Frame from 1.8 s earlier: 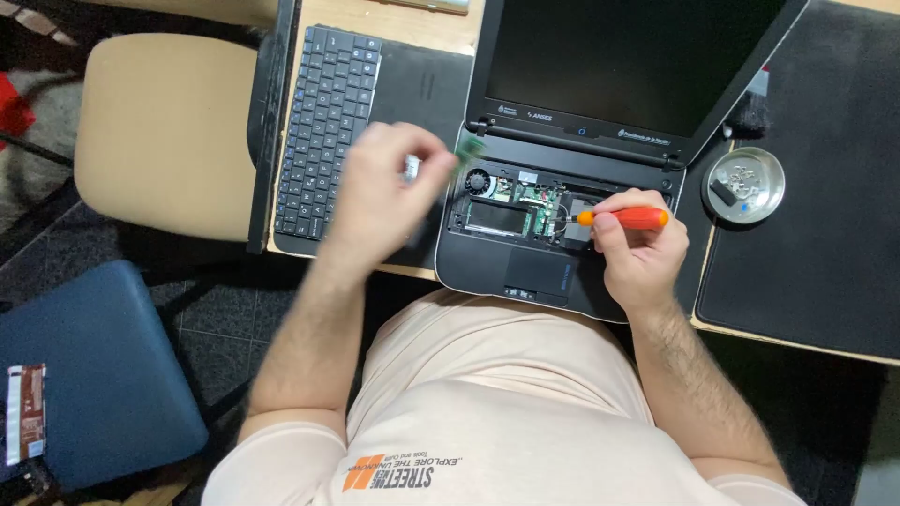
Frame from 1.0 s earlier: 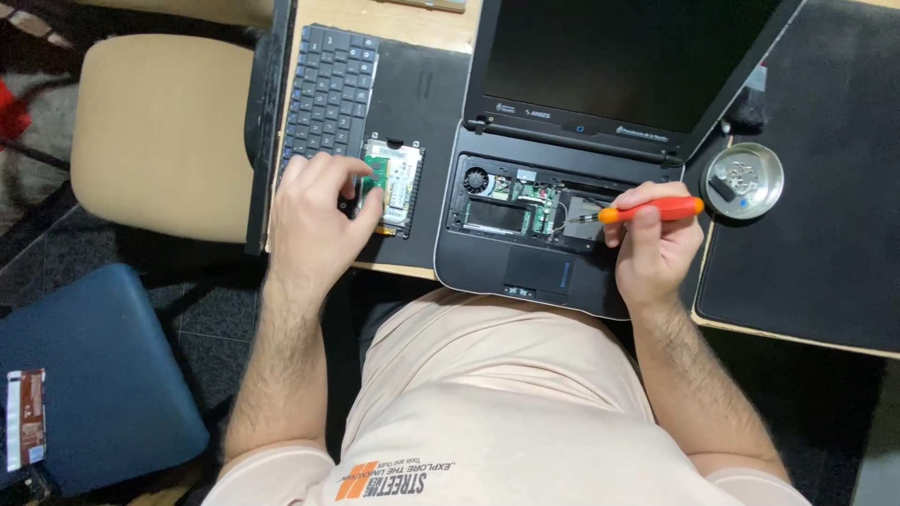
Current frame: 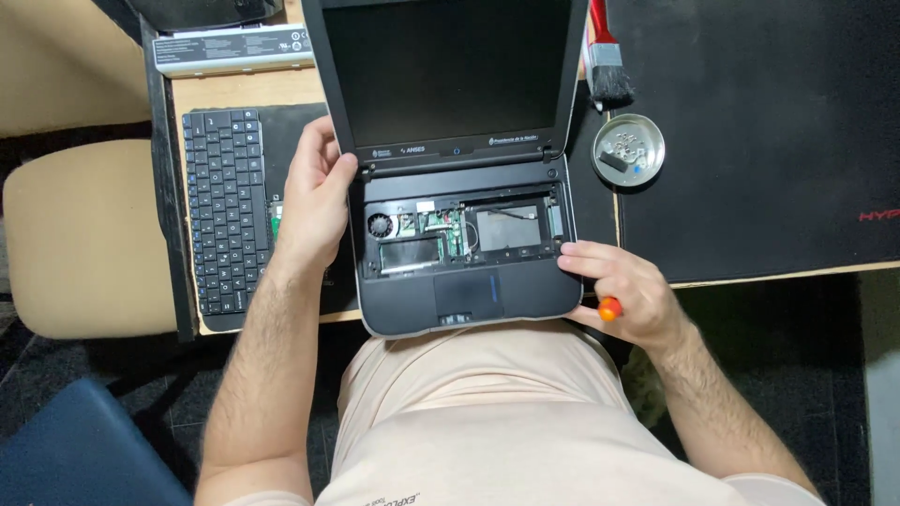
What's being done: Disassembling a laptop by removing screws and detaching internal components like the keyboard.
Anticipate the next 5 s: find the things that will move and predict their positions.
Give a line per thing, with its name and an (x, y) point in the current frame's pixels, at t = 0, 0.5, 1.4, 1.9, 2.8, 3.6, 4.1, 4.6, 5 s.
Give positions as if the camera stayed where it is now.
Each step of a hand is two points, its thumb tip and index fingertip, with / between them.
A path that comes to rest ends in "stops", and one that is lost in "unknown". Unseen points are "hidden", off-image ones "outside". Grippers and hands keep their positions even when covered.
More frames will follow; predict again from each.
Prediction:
orange screwdriver: (609, 305) (609, 331) (762, 427) (745, 378) (549, 387) (616, 147) (597, 150) stops
open black laptop: (458, 166) (454, 186) (495, 296) (502, 322) (495, 322) (493, 317) stops
left hand: (351, 157)/(354, 114) (345, 171)/(339, 125) (388, 276)/(392, 242) (388, 309)/(388, 284) (471, 238)/(453, 184) (447, 242)/(439, 197) stops
right hand: (546, 300)/(593, 304) (545, 316)/(593, 320) (673, 481)/(718, 400) (675, 454)/(714, 379) (572, 470)/(557, 406) (586, 143)/(623, 122) (600, 136)/(598, 113) (628, 111)/(591, 117) (621, 119)/(592, 130)

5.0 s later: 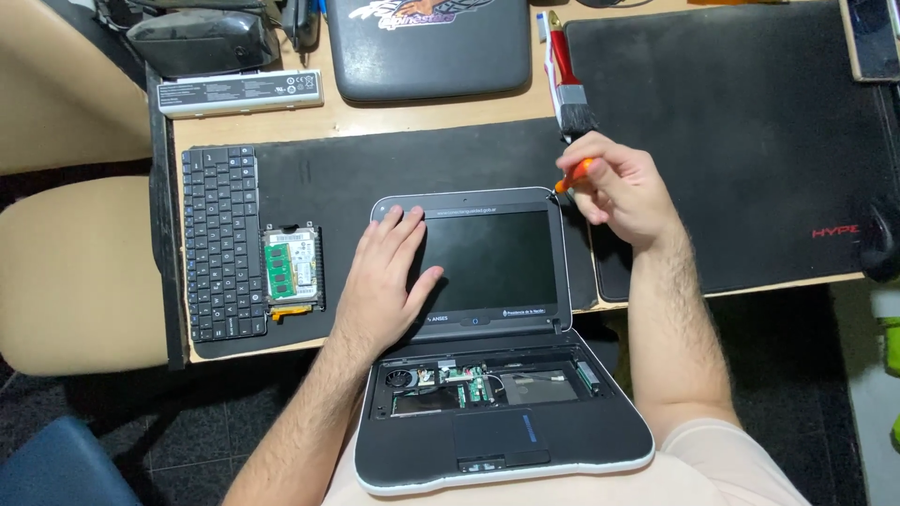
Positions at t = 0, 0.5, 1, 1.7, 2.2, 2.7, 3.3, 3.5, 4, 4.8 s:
orange screwdriver: (571, 177) (568, 175) (574, 173) (605, 160) (581, 173) (586, 172) (583, 174) stops
right hand: (590, 154)/(566, 164) (599, 148)/(567, 142) (568, 168)/(577, 150) (605, 148)/(607, 130) (569, 166)/(573, 153) (573, 165)/(576, 152) (570, 169)/(573, 157) (569, 170)/(572, 157) (571, 169)/(574, 154) (567, 174)/(564, 152)

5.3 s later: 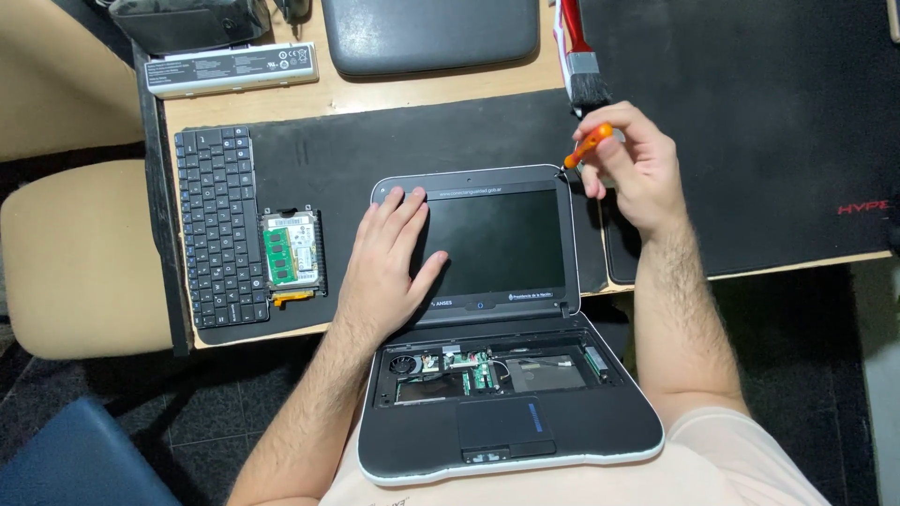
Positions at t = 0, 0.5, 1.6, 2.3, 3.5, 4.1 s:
orange screwdriver: (584, 149) (591, 143) (699, 119) (382, 145) (365, 165) (360, 173)
left hand: (445, 252)/(428, 207) (445, 253)/(428, 208) (418, 248)/(403, 217) (411, 244)/(379, 219) stops
right hand: (604, 132)/(587, 127) (590, 137)/(596, 114) (677, 117)/(679, 115) (376, 164)/(373, 123) (355, 166)/(335, 152) (356, 149)/(336, 163)

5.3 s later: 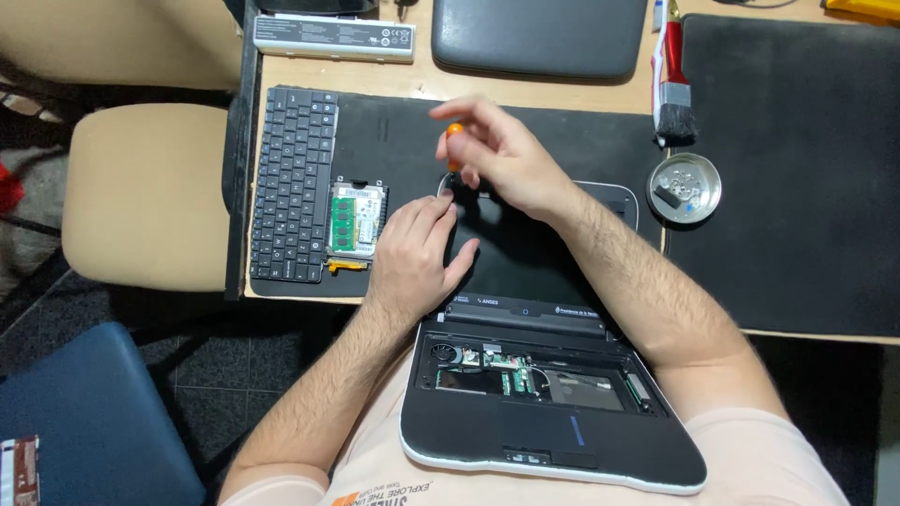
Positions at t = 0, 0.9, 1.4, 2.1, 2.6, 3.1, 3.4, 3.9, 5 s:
orange screwdriver: (454, 148) (458, 142) (460, 150) (466, 141) (465, 143) (459, 160) (451, 147) (460, 144) (768, 171)
left hand: (476, 238)/(455, 211) (476, 238)/(455, 210) (473, 237)/(455, 213) (476, 238)/(455, 208) (476, 239)/(454, 209) (477, 240)/(454, 210) (476, 237)/(455, 208) (475, 237)/(454, 209) (457, 236)/(454, 219)
right hand: (450, 137)/(437, 113) (452, 136)/(441, 114) (442, 163)/(466, 143) (452, 143)/(449, 124) (450, 149)/(444, 129) (437, 178)/(460, 137) (454, 142)/(433, 114) (442, 159)/(443, 128) (736, 168)/(740, 159)

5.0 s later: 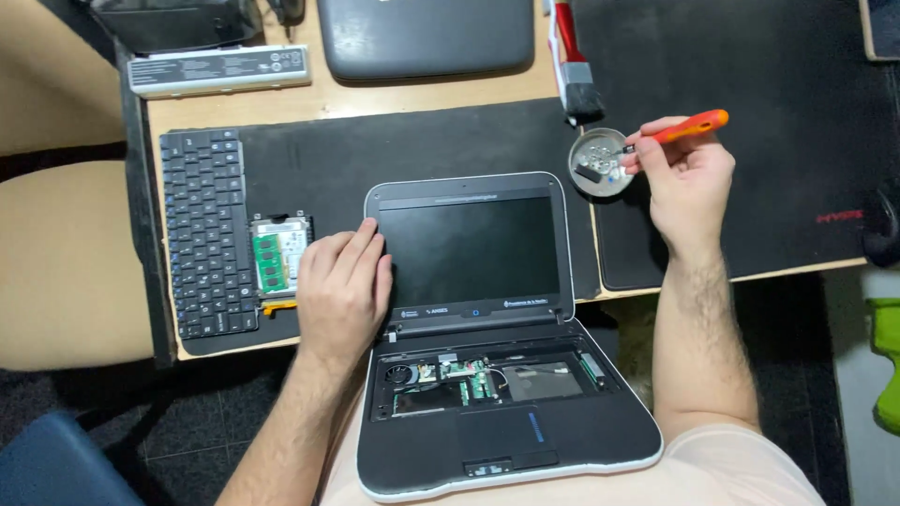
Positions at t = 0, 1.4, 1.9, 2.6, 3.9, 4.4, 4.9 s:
orange screwdriver: (671, 135) (395, 285) (396, 304) (389, 345) (385, 347) (370, 344) (388, 350)
left hand: (388, 254)/(382, 237) (365, 297)/(371, 288) stops
right hand: (642, 137)/(644, 128) (396, 296)/(375, 263) (397, 315)/(377, 294) (388, 363)/(368, 338) (376, 374)/(371, 344) (367, 339)/(350, 355) (383, 379)/(374, 347)

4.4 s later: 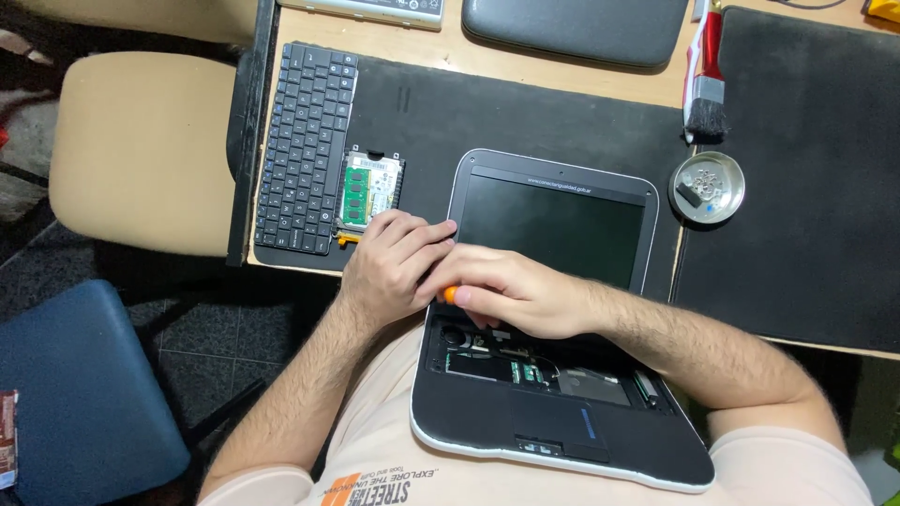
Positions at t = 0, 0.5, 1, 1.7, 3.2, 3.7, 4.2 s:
orange screwdriver: (451, 295) (460, 307) (449, 288) (522, 245) (658, 303) (661, 301) (657, 318)
right hand: (452, 290)/(427, 301) (450, 333)/(446, 301) (456, 280)/(425, 288) (516, 246)/(504, 227) (633, 311)/(674, 276) (634, 311)/(688, 277) (660, 328)/(656, 310)

